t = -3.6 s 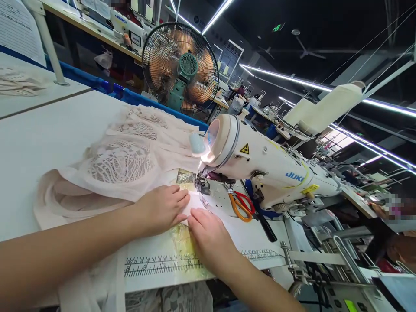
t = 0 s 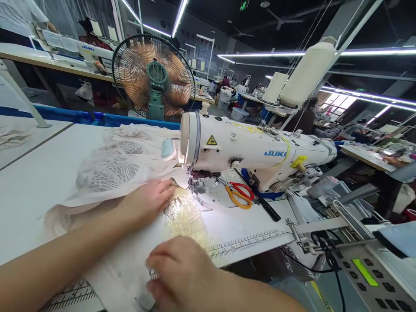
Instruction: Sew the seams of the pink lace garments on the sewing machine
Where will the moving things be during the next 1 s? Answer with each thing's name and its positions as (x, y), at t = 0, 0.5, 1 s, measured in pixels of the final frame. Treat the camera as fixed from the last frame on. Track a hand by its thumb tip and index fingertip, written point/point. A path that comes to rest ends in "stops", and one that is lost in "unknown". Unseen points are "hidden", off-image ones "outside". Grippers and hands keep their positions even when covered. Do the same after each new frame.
pink lace garment: (117, 243) (98, 250) (146, 255)
right hand: (144, 282)/(144, 265) outside (195, 250)/(195, 254)

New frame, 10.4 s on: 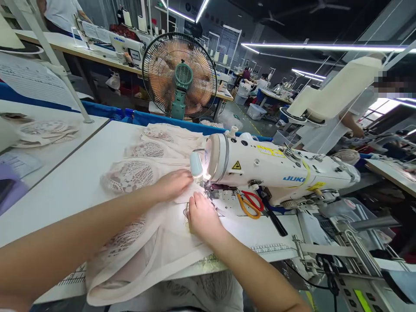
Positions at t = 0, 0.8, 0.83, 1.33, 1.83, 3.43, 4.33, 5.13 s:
pink lace garment: (156, 243) (138, 256) (138, 259) (155, 253) (169, 255) (177, 245) (167, 260) (170, 253)
left hand: (186, 185)/(192, 187) (165, 198)/(158, 200) (165, 198)/(157, 200) (167, 201)/(170, 202) (165, 239)/(173, 216) (173, 235)/(179, 204) (170, 235)/(173, 213) (171, 235)/(174, 214)
right hand: (189, 212)/(190, 198) (150, 277)/(152, 255) (151, 279)/(154, 257) (172, 294)/(170, 271) (243, 217)/(237, 215) (264, 211)/(265, 210) (182, 210)/(179, 208) (189, 206)/(186, 210)

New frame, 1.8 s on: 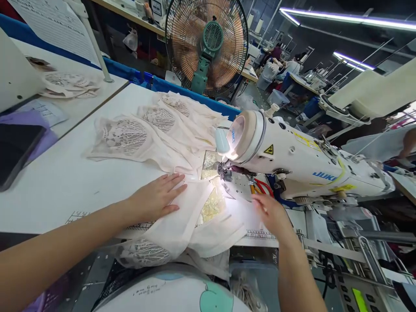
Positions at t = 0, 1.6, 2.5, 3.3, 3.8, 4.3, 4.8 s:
pink lace garment: (179, 221) (188, 214) (177, 225) (180, 219) stops
small metal thread snips: hidden hidden (191, 180) (195, 180) (187, 178) (193, 178) (201, 178)
left hand: (176, 206)/(184, 188) (185, 204)/(193, 178) (181, 204)/(185, 185) (182, 205)/(186, 186) (182, 205)/(185, 186) (182, 203)/(185, 185) (183, 201)/(185, 185)
right hand: (254, 201)/(247, 199) (272, 200)/(273, 199) (194, 184)/(191, 182) (201, 181)/(198, 185) (193, 180)/(189, 181) (199, 179)/(196, 182) (207, 180)/(206, 184)

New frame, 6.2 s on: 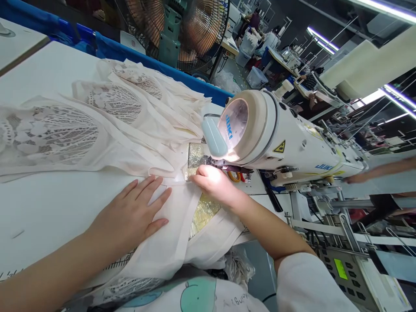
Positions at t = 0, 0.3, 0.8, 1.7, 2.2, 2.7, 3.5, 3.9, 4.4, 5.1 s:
pink lace garment: (169, 238) (169, 239) (168, 240) (166, 242) (169, 234) (177, 235) (181, 227) stops
small metal thread snips: (190, 179) (192, 180) (200, 176) (197, 179) (257, 194) (267, 196) (267, 196) (267, 196) (267, 196) (263, 193)
left hand: (164, 213)/(168, 192) (165, 213)/(169, 192) (164, 213)/(168, 193) (165, 215)/(168, 193) (165, 213)/(167, 192) (185, 192)/(181, 195) (192, 178)/(188, 182) (194, 181)/(193, 180) (197, 181)/(195, 187) (186, 184)/(182, 189)
right hand: (199, 180)/(193, 183) (196, 179)/(199, 186) (208, 181)/(207, 185) (209, 179)/(202, 185) (259, 197)/(252, 196) (219, 191)/(212, 190) (204, 175)/(200, 178) (202, 178)/(200, 182) (201, 178)/(199, 182) (263, 194)/(260, 193)

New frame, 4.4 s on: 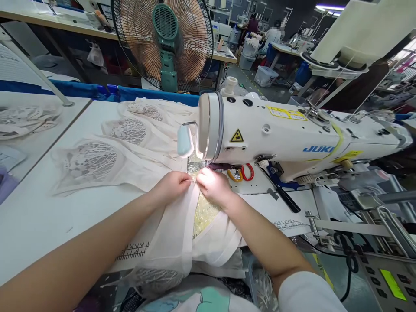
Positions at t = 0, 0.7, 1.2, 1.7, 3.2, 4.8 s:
small metal thread snips: (272, 194) (271, 190) (207, 182) (194, 183) (197, 181) (261, 187)
left hand: (191, 183)/(190, 190) (183, 187)/(183, 193) (177, 194)/(189, 188) (180, 193)/(189, 191) (183, 190)/(185, 192) unknown
right hand: (198, 181)/(197, 185) (272, 192)/(269, 192) (216, 192)/(207, 187) (201, 181)/(198, 184) (204, 180)/(203, 186) (191, 184)/(191, 187)

